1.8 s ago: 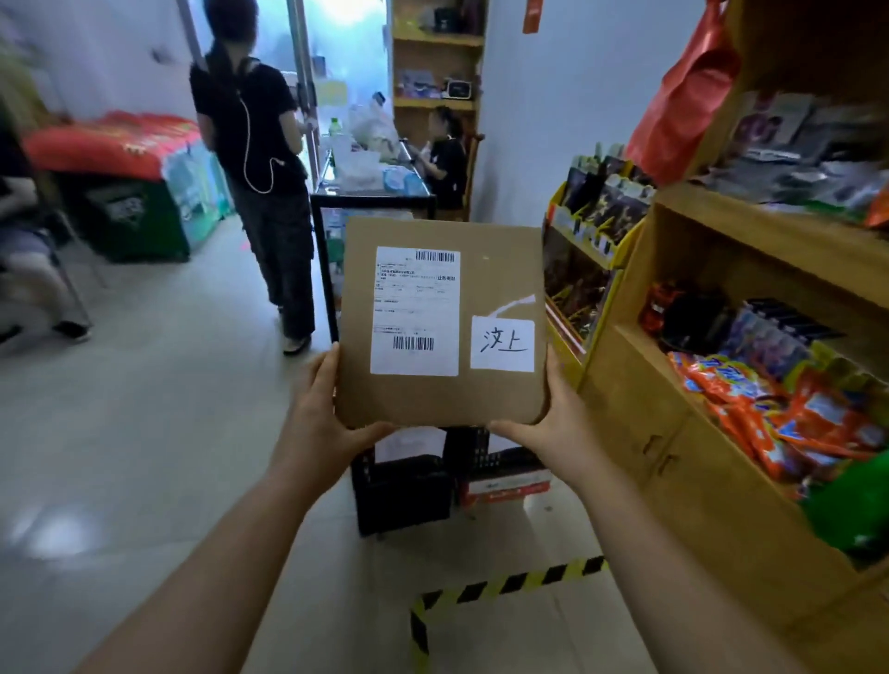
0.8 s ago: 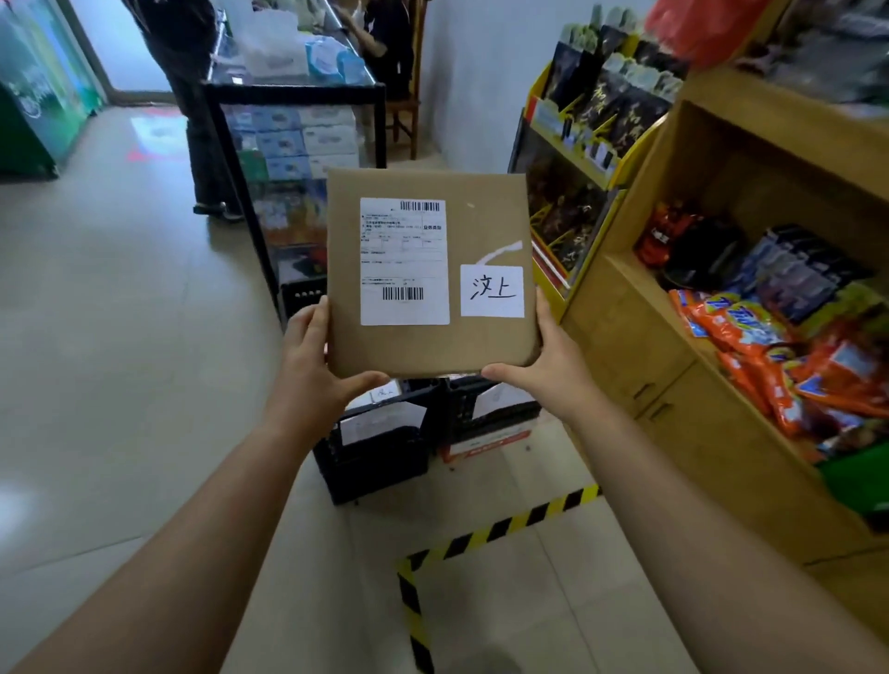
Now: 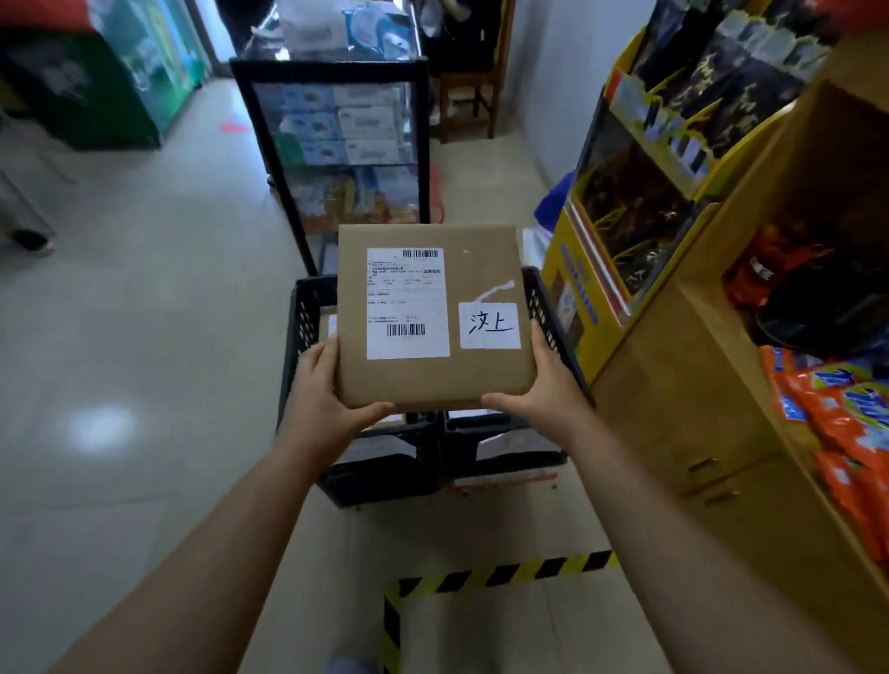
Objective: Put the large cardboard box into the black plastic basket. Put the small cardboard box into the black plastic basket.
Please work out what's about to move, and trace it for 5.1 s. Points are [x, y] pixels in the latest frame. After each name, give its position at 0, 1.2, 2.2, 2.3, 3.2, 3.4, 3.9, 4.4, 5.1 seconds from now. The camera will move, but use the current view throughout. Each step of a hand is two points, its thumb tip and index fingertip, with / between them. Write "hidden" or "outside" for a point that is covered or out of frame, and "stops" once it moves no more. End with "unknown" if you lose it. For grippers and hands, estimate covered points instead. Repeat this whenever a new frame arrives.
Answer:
large square cardboard box: [433, 315] [345, 305] [350, 310] [351, 311] [352, 312] [353, 313] [339, 278] hidden hidden
left hand: [393, 404]/[334, 328] [320, 345]/[295, 317] [332, 348]/[315, 324] [332, 348]/[315, 326] [338, 347]/[313, 330] [338, 348]/[316, 332] [338, 295]/[328, 276] [429, 187]/[445, 155] unknown
right hand: [478, 396]/[529, 311] [370, 337]/[409, 305] [372, 344]/[393, 312] [373, 345]/[394, 312] [374, 345]/[398, 319] [374, 345]/[399, 320] [364, 289]/[382, 279] [467, 213]/[515, 193] unknown

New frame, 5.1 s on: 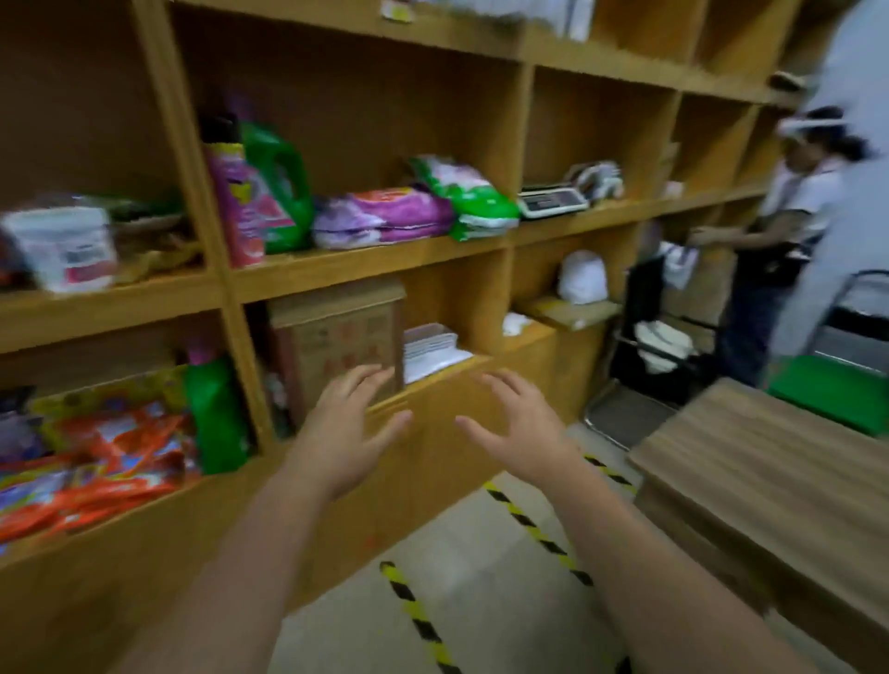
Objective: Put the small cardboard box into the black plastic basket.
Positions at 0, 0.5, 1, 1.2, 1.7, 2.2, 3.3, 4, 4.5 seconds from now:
left hand: [409, 408]/[394, 365] outside outside outside outside outside outside outside outside
right hand: [458, 414]/[474, 371] outside outside outside outside outside outside outside outside

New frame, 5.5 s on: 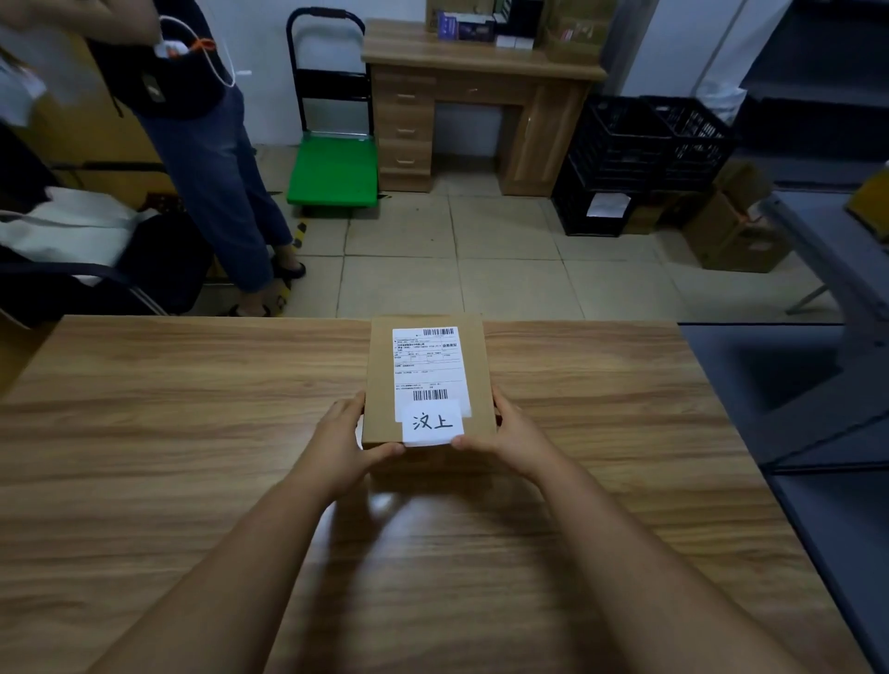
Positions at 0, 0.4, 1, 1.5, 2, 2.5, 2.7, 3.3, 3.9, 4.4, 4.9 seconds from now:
small cardboard box with red print: [428, 382] [440, 248] [582, 49] [688, 138] [513, 210] hidden hidden hidden hidden hidden hidden
left hand: [401, 449]/[379, 388] [398, 350]/[355, 254] [479, 279]/[382, 79] [590, 384]/[459, 177] [408, 610]/outside unknown
right hand: [452, 449]/[467, 383] [462, 357]/[505, 262] [584, 280]/[721, 80] [662, 374]/[839, 147] [552, 552]/[880, 186] unknown

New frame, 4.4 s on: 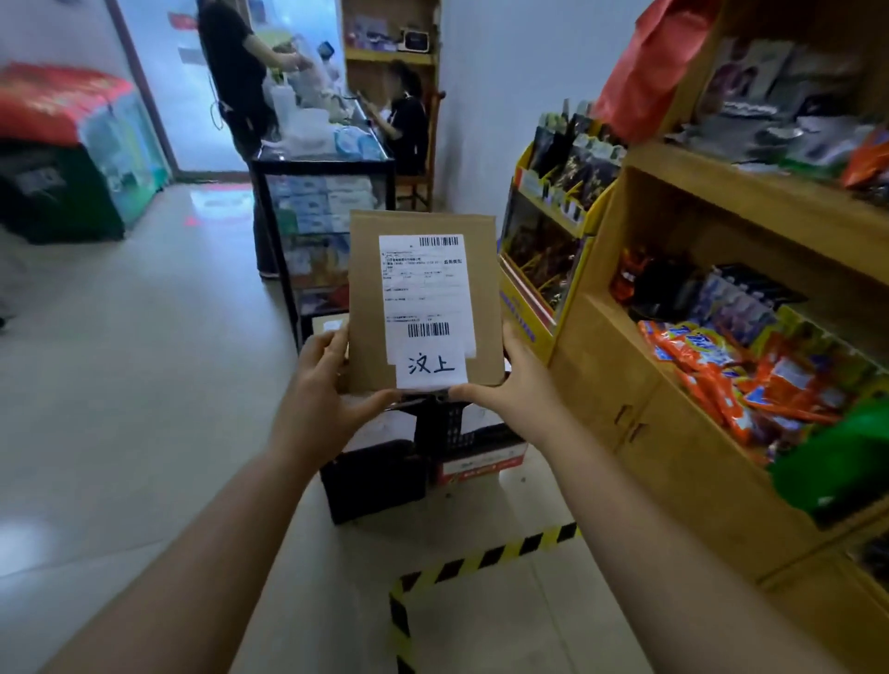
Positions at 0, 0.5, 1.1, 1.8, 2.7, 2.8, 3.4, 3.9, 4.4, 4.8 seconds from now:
small cardboard box with red print: [424, 302] [469, 279] [523, 274] [344, 258] [359, 258] [364, 261] [354, 288] [339, 297] [347, 311] [357, 333]
left hand: [398, 394]/[352, 311] [447, 349]/[408, 289] [511, 336]/[469, 281] [329, 310]/[293, 269] [332, 242]/[304, 214] [336, 247]/[307, 220] [328, 296]/[303, 281] [320, 322]/[291, 304] [331, 341]/[308, 320] [343, 358]/[320, 341]
right hand: [444, 386]/[480, 305] [488, 346]/[510, 282] [545, 329]/[557, 275] [366, 309]/[391, 259] [385, 291]/[397, 257] [393, 294]/[400, 257] [388, 288]/[404, 288] [368, 302]/[372, 287] [368, 330]/[384, 299] [378, 349]/[393, 323]

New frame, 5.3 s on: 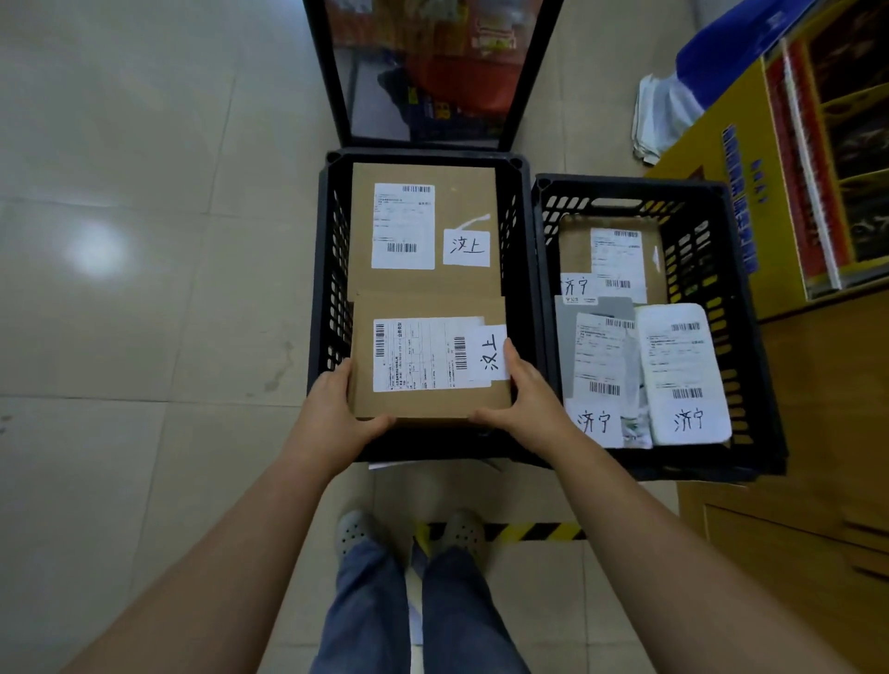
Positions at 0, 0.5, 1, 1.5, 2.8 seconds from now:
small cardboard box with red print: [429, 356] [429, 365] [428, 360] [429, 374] [429, 367]
left hand: [395, 416]/[367, 357] [394, 420]/[355, 352] [389, 417]/[351, 355] [391, 433]/[351, 371] [404, 402]/[377, 355]
right hand: [468, 416]/[506, 337] [465, 420]/[495, 351] [467, 412]/[495, 351] [468, 426]/[494, 365] [468, 397]/[496, 348]

